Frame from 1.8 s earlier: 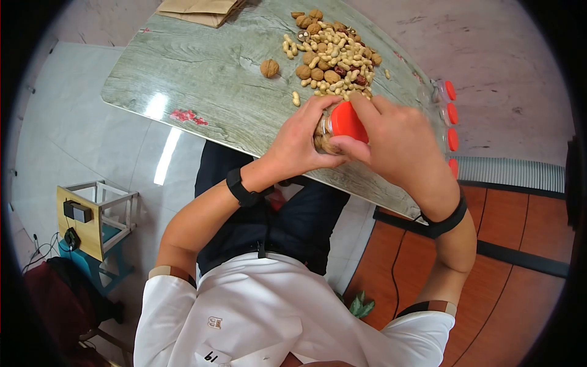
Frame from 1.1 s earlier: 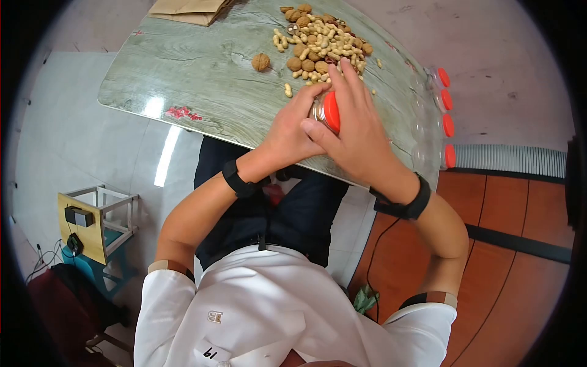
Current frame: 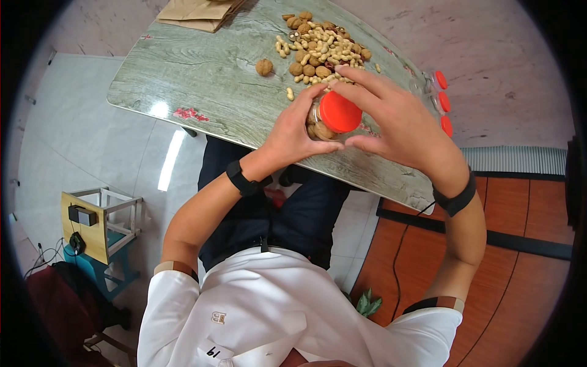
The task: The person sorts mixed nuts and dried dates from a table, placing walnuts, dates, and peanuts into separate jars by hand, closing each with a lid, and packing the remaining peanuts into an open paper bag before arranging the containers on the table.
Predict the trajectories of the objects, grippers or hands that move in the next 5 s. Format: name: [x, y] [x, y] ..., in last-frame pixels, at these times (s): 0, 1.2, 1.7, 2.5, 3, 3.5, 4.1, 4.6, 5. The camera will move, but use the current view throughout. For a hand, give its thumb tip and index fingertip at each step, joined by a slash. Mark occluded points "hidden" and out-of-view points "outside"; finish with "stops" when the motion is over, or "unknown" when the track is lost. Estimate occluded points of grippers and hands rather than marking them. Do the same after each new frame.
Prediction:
clear plastic jar: [325, 120] [324, 120] [317, 118] outside outside stops
red jar lid: [340, 111] [343, 112] [336, 107] outside outside stops
pile of mixed nuts and dates: [323, 50] [323, 50] [323, 50] [323, 50] [323, 50] [320, 73] [327, 77] stops
left hand: [341, 148]/[327, 84] [340, 148]/[326, 83] [332, 146]/[317, 87] outside [364, 26]/[358, 12] [342, 28]/[338, 24] [340, 33]/[334, 31] [316, 25]/[311, 21] [304, 26]/[302, 23]
right hand: [348, 129]/[343, 86] [343, 138]/[342, 98] [366, 144]/[385, 94] [365, 169]/[368, 162] [381, 51]/[378, 40] [342, 32]/[337, 29] [358, 36]/[348, 38] [340, 28]/[333, 36] [363, 50]/[355, 52]

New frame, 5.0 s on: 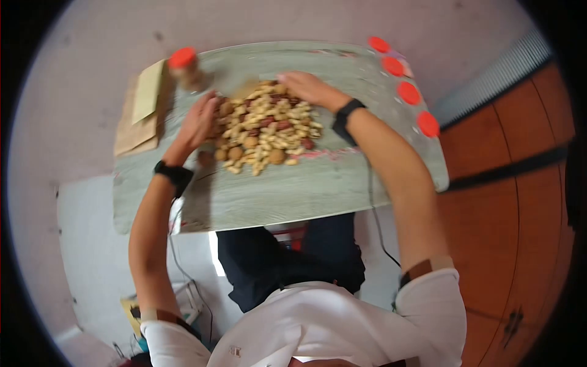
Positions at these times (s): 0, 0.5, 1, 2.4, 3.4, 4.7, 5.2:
clear plastic jar: [410, 133] [410, 133] [406, 142] [266, 192] [267, 182] stops
red jar lid: [428, 125] [428, 125] [422, 129] [327, 167] hidden [356, 153] [356, 153]
pile of mixed nuts and dates: [266, 126] [255, 121] stops
whole walnut: [277, 157] [277, 157] [277, 157] [277, 157] [277, 157] [276, 164] [318, 132]
left hand: [214, 99]/[216, 92] [243, 167]/[218, 127] [208, 183]/[194, 153] [286, 213]/[247, 176] [287, 205]/[248, 169] stops
right hand: [278, 79]/[278, 82] [409, 124]/[420, 97] [411, 133]/[420, 109] [331, 177]/[326, 140] [320, 137]/[312, 120] [282, 172]/[272, 163] [317, 144]/[313, 126]

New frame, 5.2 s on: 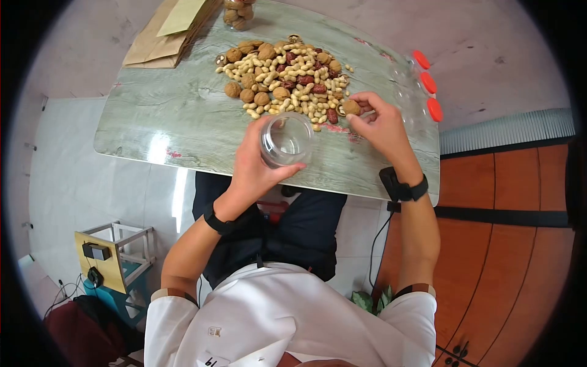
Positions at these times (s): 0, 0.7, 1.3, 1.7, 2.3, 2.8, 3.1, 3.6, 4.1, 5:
whole walnut: [232, 90] [232, 90] [230, 84] [284, 122] [285, 139] [286, 138] [284, 138] hidden hidden hidden
whole walnut: [351, 107] [274, 159] hidden hidden hidden hidden hidden hidden hidden hidden
whole walnut: [335, 66] [335, 66] [335, 66] [335, 66] [334, 65] [333, 63] [331, 60] [280, 134] hidden hidden
left hand: [302, 166]/[274, 116] [302, 168]/[275, 118] [299, 165]/[273, 115] [298, 160]/[266, 109] [300, 164]/[260, 106] [300, 162]/[262, 108] [299, 161]/[262, 106] [299, 160]/[263, 108] [224, 75]/[220, 48] [241, 52]/[250, 40]
right hand: [351, 117]/[352, 99] [273, 97]/[267, 76] [237, 90]/[225, 80] [296, 134]/[283, 108] [332, 63]/[319, 51] [335, 68]/[326, 55] [341, 75]/[325, 49] [295, 153]/[278, 130] [331, 137]/[346, 109] [331, 139]/[334, 132]

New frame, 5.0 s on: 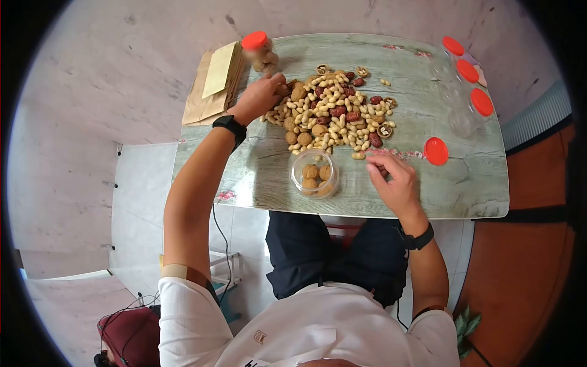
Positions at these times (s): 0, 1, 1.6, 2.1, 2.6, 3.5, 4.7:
handful of walnuts: [283, 89] [306, 159] [313, 174] stops
left hand: [277, 96]/[281, 83] [298, 167]/[310, 152] [304, 148]/[307, 138] [300, 94]/[299, 84] [300, 93]/[298, 84] [288, 95]/[294, 84] [300, 90]/[313, 75]

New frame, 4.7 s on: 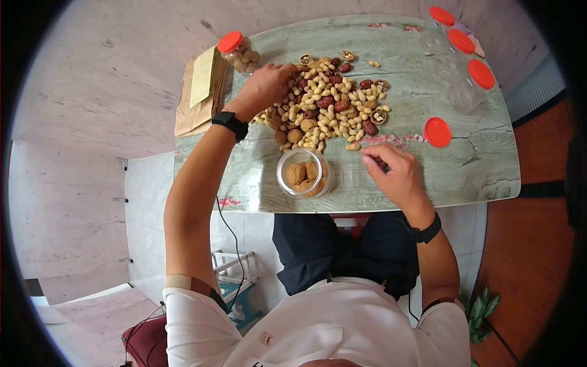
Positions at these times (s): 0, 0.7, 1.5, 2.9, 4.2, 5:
handful of walnuts: [287, 78] [286, 78] [289, 79] [289, 162] [311, 171] hidden
left hand: [284, 85]/[296, 68] [283, 84]/[296, 67] [289, 82]/[297, 69] [303, 173]/[304, 157] [323, 198]/[287, 150] [322, 198]/[287, 152]

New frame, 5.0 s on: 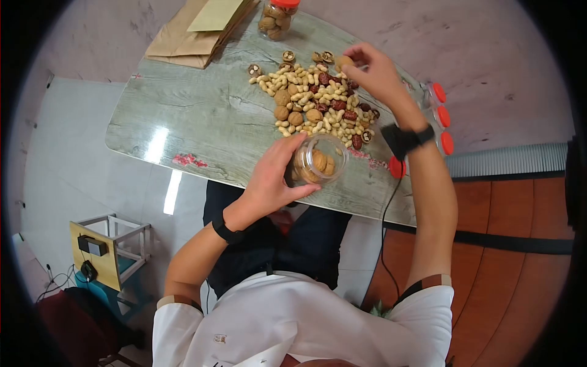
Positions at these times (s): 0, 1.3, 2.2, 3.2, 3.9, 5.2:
whole walnut: [344, 63] [320, 151] [322, 154] [321, 153] [320, 153] hidden
cracked walnut half: hidden hidden [331, 55] [326, 173] [325, 175] [321, 178]
walnut piece: hidden hidden hidden hidden [355, 150] [325, 157]
right hand: [344, 67]/[343, 57] [378, 86]/[378, 80] [330, 58]/[328, 47] [392, 106]/[390, 96] [365, 147]/[365, 134] [343, 177]/[339, 172]

